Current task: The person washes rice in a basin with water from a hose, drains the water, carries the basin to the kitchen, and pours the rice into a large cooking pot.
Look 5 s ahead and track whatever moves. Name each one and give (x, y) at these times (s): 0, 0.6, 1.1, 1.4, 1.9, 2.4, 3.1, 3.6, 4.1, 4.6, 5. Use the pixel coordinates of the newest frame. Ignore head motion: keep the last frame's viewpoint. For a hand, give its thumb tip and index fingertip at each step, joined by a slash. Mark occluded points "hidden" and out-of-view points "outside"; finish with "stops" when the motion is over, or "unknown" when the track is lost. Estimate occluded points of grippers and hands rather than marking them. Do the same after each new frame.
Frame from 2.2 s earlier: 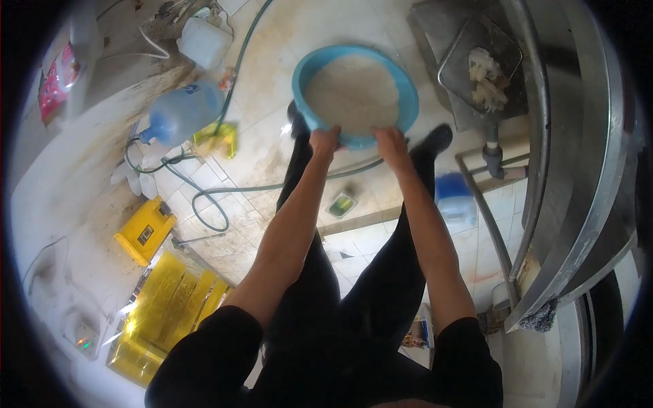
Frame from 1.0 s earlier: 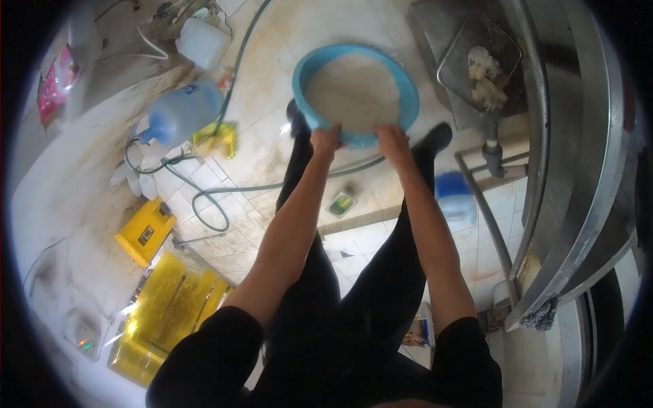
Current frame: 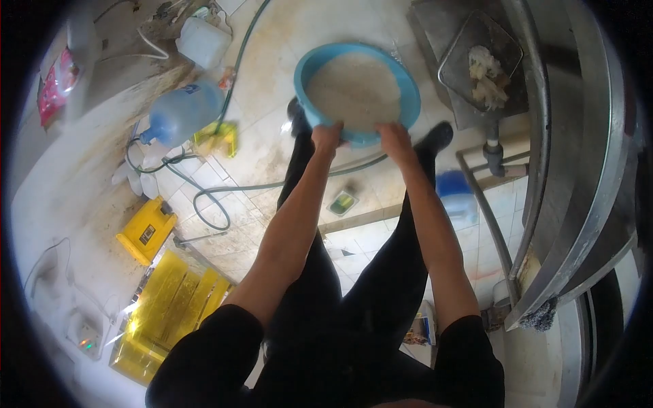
left hand: (342, 123)/(336, 129) (342, 122)/(336, 128) (342, 121)/(337, 127) (342, 122)/(337, 130) (344, 118)/(338, 123) (343, 120)/(336, 126) (342, 118)/(336, 125) (343, 118)/(337, 124) (344, 118)/(336, 123) (344, 119)/(338, 125) (336, 135)/(330, 138)

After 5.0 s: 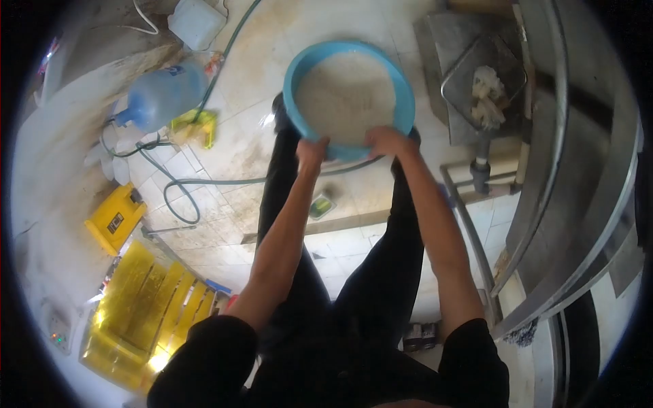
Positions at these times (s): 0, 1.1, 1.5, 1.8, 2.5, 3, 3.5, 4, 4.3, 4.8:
blue plastic basin: (349, 100) (188, 205) (85, 321) (81, 304) (112, 315) (126, 319) (131, 320) (121, 312) (112, 308) (101, 289)
white rice: (346, 99) (182, 198) (88, 320) (83, 305) (113, 315) (126, 319) (131, 320) (121, 312) (112, 307) (101, 289)
left hand: (328, 138)/(320, 140) (184, 239)/(190, 239) (99, 333)/(96, 325) (103, 324)/(100, 316) (129, 331)/(128, 327) (138, 334)/(137, 331) (138, 333)/(138, 330) (128, 322)/(128, 319) (121, 320)/(119, 315) (107, 297)/(108, 295)
right hand: (375, 136)/(372, 131) (155, 111)/(184, 81) unknown

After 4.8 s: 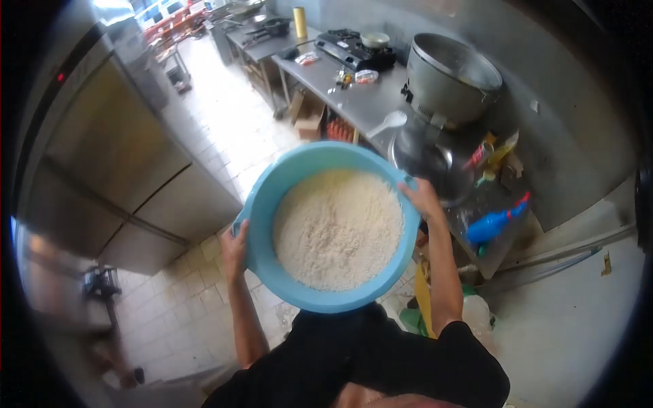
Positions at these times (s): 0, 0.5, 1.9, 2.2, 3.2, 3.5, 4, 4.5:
blue plastic basin: (330, 226) (336, 118) (480, 32) (480, 33) (479, 37) (477, 46) (477, 36) (475, 38)
white rice: (338, 230) (342, 129) (472, 20) (472, 25) (466, 40) (461, 51) (444, 49) (444, 49)
left hand: (246, 218)/(248, 220) (280, 112)/(279, 118) outside/(444, 14) (431, 8)/(443, 19) (431, 20)/(443, 29) (433, 26)/(447, 32) (432, 18)/(442, 23) (434, 17)/(444, 20)
right hand: (399, 185)/(403, 179) (379, 92)/(383, 92) (534, 46)/(525, 55) (527, 44)/(521, 53) (506, 43)/(513, 54) (503, 55)/(512, 64) (503, 49)/(511, 57) (501, 55)/(513, 63)

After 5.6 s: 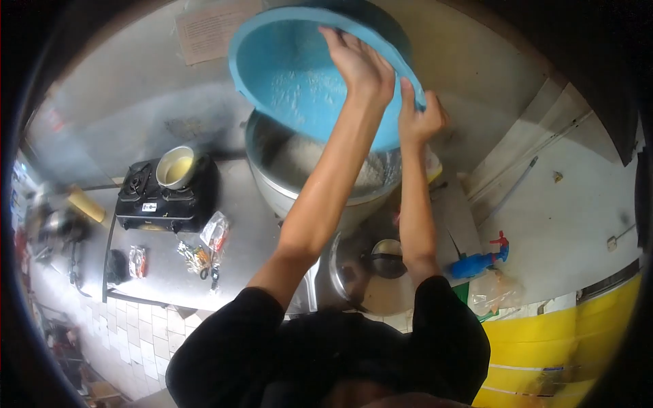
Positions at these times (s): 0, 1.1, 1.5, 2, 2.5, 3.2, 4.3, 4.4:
blue plastic basin: (324, 76) (363, 81) (359, 86) (378, 83) (361, 85) (367, 76) (382, 52) (378, 51)
left hand: (327, 24)/(349, 3) (336, 151)/(336, 136) (388, 82)/(395, 79) (336, 35)/(337, 25) (336, 106)/(336, 91) (359, 130)/(363, 120) (400, 25)/(404, 10) (423, 46)/(431, 32)
right hand: (399, 81)/(415, 96) (422, 97)/(432, 111) (419, 99)/(428, 109) (432, 102)/(445, 100) (434, 99)/(448, 110) (428, 90)/(444, 101) (465, 78)/(473, 75) (462, 73)/(471, 70)

